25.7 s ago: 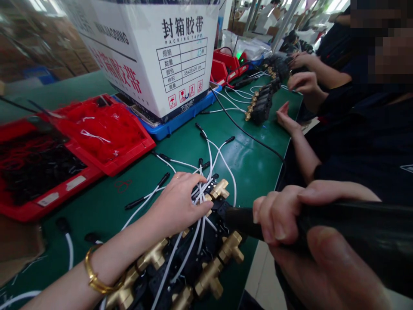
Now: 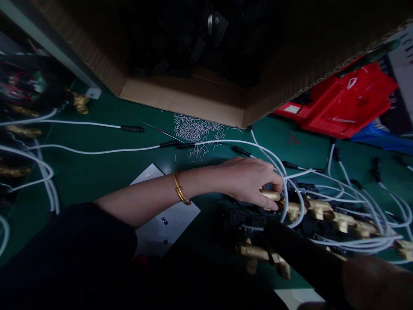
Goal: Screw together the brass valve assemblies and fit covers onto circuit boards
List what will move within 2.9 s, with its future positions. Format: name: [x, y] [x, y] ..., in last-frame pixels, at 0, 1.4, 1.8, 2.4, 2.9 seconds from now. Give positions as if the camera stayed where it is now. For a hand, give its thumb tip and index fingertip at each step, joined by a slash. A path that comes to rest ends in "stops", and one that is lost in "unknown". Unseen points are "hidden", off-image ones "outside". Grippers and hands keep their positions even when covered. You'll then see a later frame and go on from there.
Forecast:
batch of brass valve assemblies with white cables: [316, 228] [316, 228] [316, 228] [329, 245] [345, 251]
left hand: [276, 208]/[276, 197] outside outside outside outside

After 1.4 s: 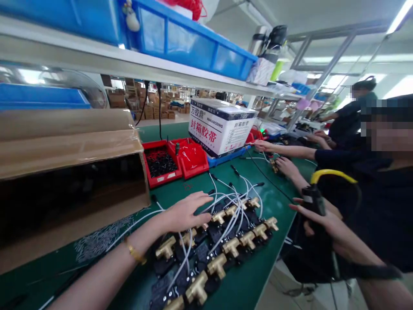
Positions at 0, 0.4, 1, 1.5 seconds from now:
black electric screwdriver: [319, 226] [279, 211] [280, 227] [287, 233]
batch of brass valve assemblies with white cables: [213, 250] [213, 250] [230, 241] [238, 234]
left hand: [212, 217]/[213, 203] [241, 189]/[244, 190] [248, 202]/[249, 198] [251, 207]/[253, 202]
right hand: [302, 209]/[297, 198] [272, 198]/[259, 195] [276, 213]/[260, 205] [281, 219]/[267, 210]

